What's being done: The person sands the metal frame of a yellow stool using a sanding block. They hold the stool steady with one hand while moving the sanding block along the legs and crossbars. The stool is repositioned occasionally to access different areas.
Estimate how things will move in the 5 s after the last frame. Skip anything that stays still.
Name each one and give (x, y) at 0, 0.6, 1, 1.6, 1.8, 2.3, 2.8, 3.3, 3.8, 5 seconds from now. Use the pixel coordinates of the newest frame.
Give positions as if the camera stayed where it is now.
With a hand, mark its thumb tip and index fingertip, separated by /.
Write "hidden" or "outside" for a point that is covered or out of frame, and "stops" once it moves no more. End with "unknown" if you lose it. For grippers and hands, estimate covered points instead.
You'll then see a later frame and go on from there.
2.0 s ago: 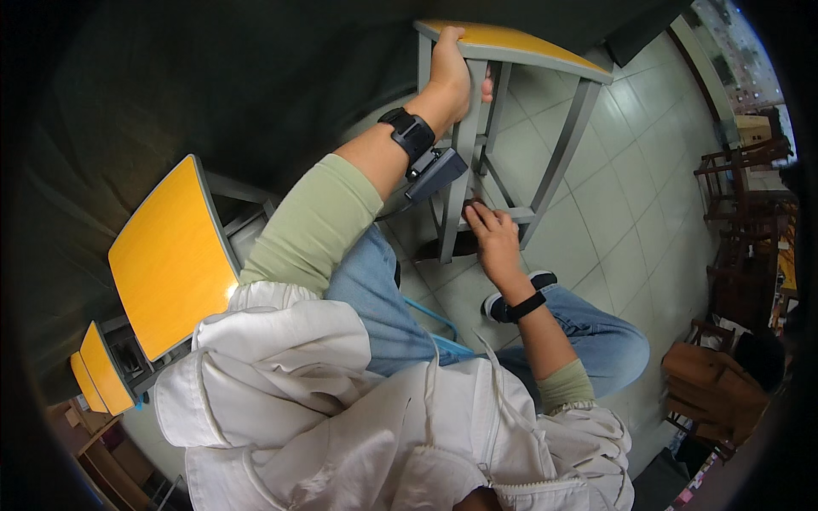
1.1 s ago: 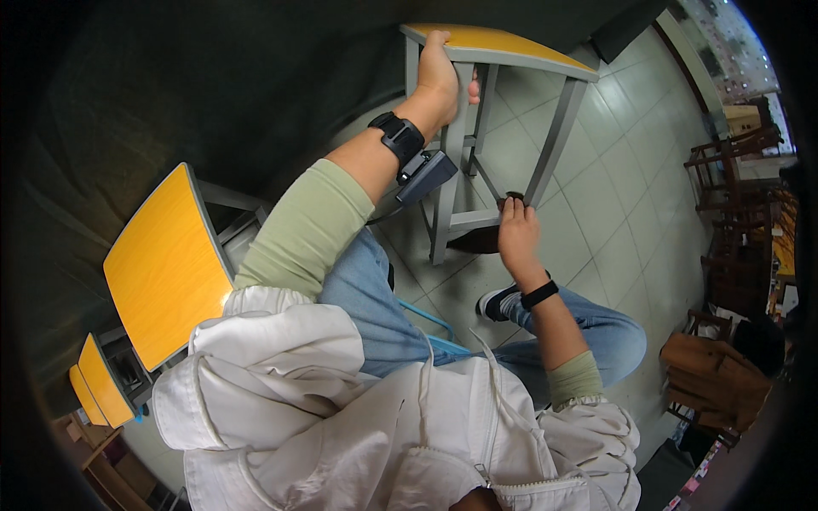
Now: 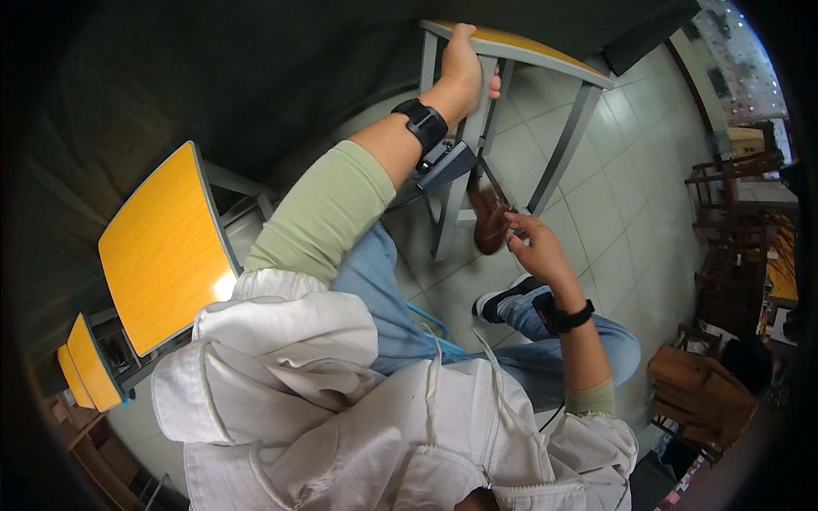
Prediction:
yellow stool with gray metal frame: (518, 49) (518, 51) (519, 51) (523, 53) (520, 53) (519, 47) (512, 45) (507, 45) (532, 59) (534, 65)
brown cloth: (489, 218) (469, 231) (480, 227) (488, 221) (518, 209) (515, 213) (497, 221) (487, 219) (476, 226) (467, 242)
left hand: (469, 27)/(493, 51) (469, 28)/(493, 52) (471, 30)/(496, 55) (470, 31)/(493, 56) (469, 33)/(495, 59) (466, 28)/(492, 53) (461, 25)/(488, 49) (462, 29)/(489, 53) (484, 36)/(509, 64) (484, 43)/(512, 75)
right hand: (508, 242)/(508, 212) (464, 233)/(469, 213) (480, 236)/(479, 204) (489, 232)/(487, 206) (532, 229)/(528, 206) (529, 203)/(536, 185) (519, 207)/(510, 202) (488, 228)/(493, 202) (482, 238)/(480, 235) (458, 248)/(459, 219)

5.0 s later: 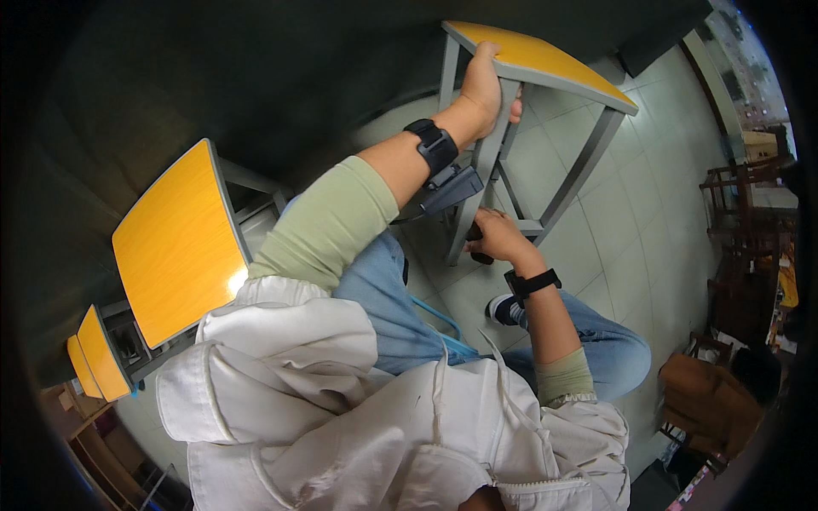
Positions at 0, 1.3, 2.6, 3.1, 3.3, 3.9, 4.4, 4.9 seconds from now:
yellow stool with gray metal frame: (542, 64) (545, 66) (556, 76) (563, 78) (563, 76) (567, 77) (560, 77) (565, 83)
brown cloth: (477, 243) (466, 244) (504, 214) (542, 239) (606, 225) (557, 200) (545, 195) (556, 194)
left hand: (491, 43)/(520, 74) (496, 44)/(522, 75) (499, 49)/(519, 81) (494, 45)/(515, 82) (493, 43)/(515, 83) (492, 14)/(499, 65) (524, 101)/(508, 114) (613, 145)/(604, 151)
right hand: (468, 248)/(469, 219) (478, 248)/(486, 203) (513, 243)/(517, 231) (580, 260)/(581, 253) (641, 229)/(641, 209) (563, 175)/(568, 175) (552, 169)/(559, 168) (537, 179)/(563, 160)

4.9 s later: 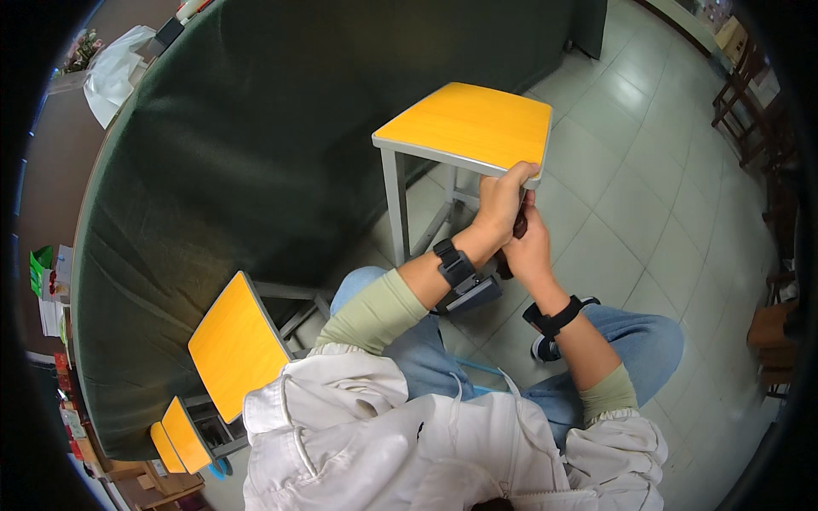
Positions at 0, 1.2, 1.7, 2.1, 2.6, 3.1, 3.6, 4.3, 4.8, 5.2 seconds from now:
yellow stool with gray metal frame: (470, 130) (486, 125) (484, 122) (482, 119) (481, 119) (474, 118) (470, 114) (464, 111) stops
brown cloth: (518, 227) (521, 239) (543, 239) (466, 247) (470, 287) (491, 244) (476, 268) (484, 267) (480, 267) (522, 240)
left hand: (528, 162)/(530, 170) (397, 130)/(425, 146) (391, 132)/(429, 152) (387, 134)/(424, 155) (384, 136)/(421, 152) (387, 133)/(424, 142) (390, 127)/(427, 136) stops
right hand: (492, 223)/(514, 193) (538, 243)/(539, 211) (549, 230)/(547, 214) (475, 235)/(468, 220) (478, 283)/(475, 268) (513, 236)/(494, 213) (498, 306)/(483, 297) (481, 251)/(484, 230) (481, 279)/(473, 261) (535, 255)/(521, 237)

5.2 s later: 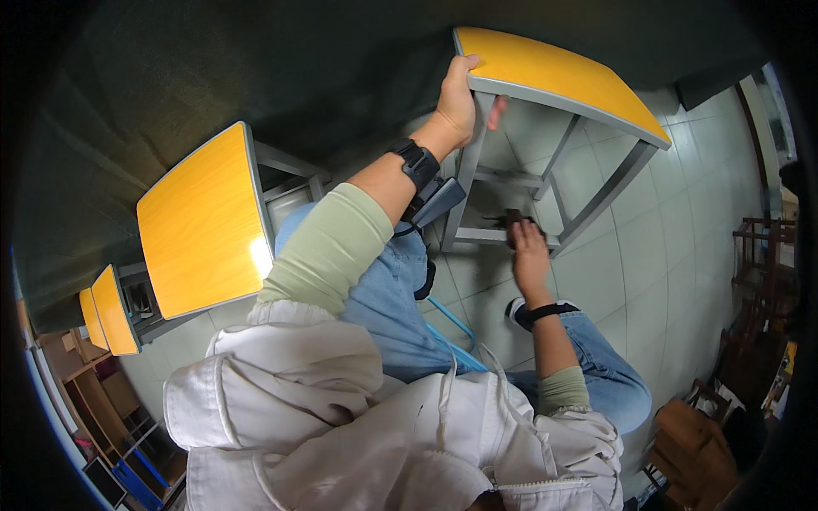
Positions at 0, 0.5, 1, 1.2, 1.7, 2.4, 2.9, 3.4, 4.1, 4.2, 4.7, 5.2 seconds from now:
brown cloth: (518, 226) (478, 222) (548, 228) (522, 229) (506, 231) (485, 228) (479, 226) (490, 223) (513, 229) (505, 229) (501, 228) (547, 228)
right hand: (523, 247)/(519, 223) (471, 251)/(466, 226) (537, 255)/(544, 232) (497, 250)/(501, 228) (486, 251)/(482, 229) (474, 252)/(465, 230) (476, 241)/(465, 223) (490, 245)/(485, 224) (494, 249)/(489, 227) (488, 254)/(481, 231) (483, 254)/(476, 232) (529, 252)/(533, 232)

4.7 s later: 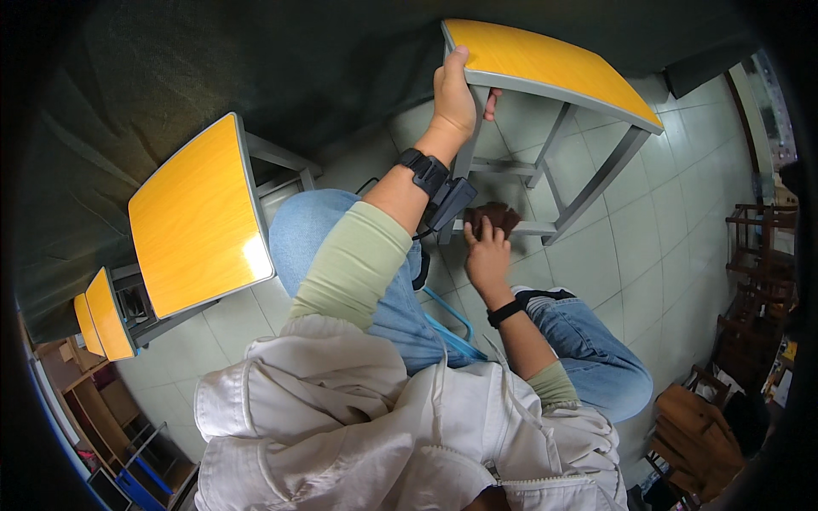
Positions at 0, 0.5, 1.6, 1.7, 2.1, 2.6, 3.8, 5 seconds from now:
yellow stool with gray metal frame: (550, 68) (552, 68) (554, 73) (553, 75) (553, 80) (554, 85) stops
brown cloth: (492, 218) (538, 218) (521, 216) (501, 217) (533, 222) (513, 222) (498, 224) hidden
left hand: (457, 45)/(495, 69) (457, 47)/(493, 70) (445, 57)/(481, 77) (445, 59)/(479, 78) (439, 61)/(475, 85) (440, 63)/(474, 83) (441, 71)/(475, 90) (443, 80)/(476, 96)
right hand: (475, 245)/(467, 223) (520, 241)/(524, 221) (500, 242)/(504, 222) (480, 242)/(483, 223) (511, 243)/(515, 225) (506, 242)/(507, 221) (485, 243)/(488, 225) (455, 249)/(455, 243)

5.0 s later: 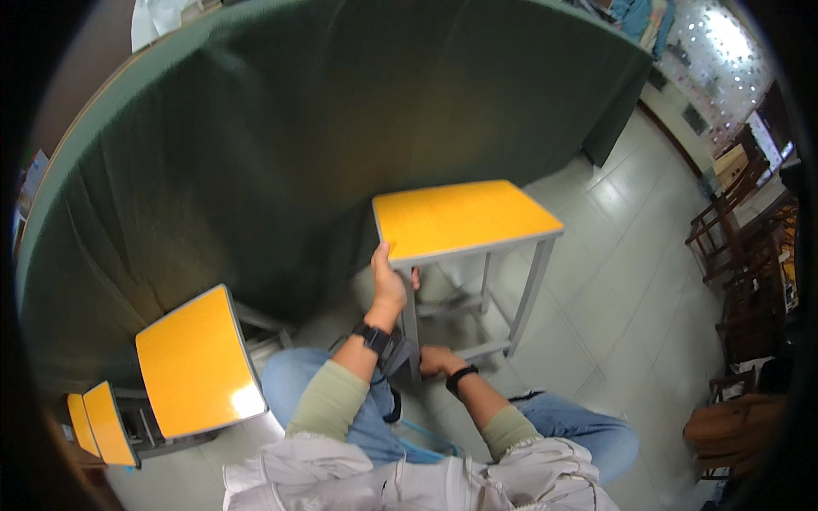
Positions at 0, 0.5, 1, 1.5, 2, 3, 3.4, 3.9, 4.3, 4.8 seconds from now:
brown cloth: hidden (477, 345) (451, 352) (466, 346) (474, 350) (486, 347) (455, 359) (437, 363) (498, 352) (481, 364)
right hand: (427, 370)/(427, 365) (482, 351)/(481, 345) (457, 359)/(451, 353) (473, 353)/(470, 348) (472, 375)/(468, 362) (494, 346)/(493, 340) (461, 357)/(462, 352) (449, 364)/(445, 353) (498, 371)/(502, 352) (485, 357)/(485, 350)

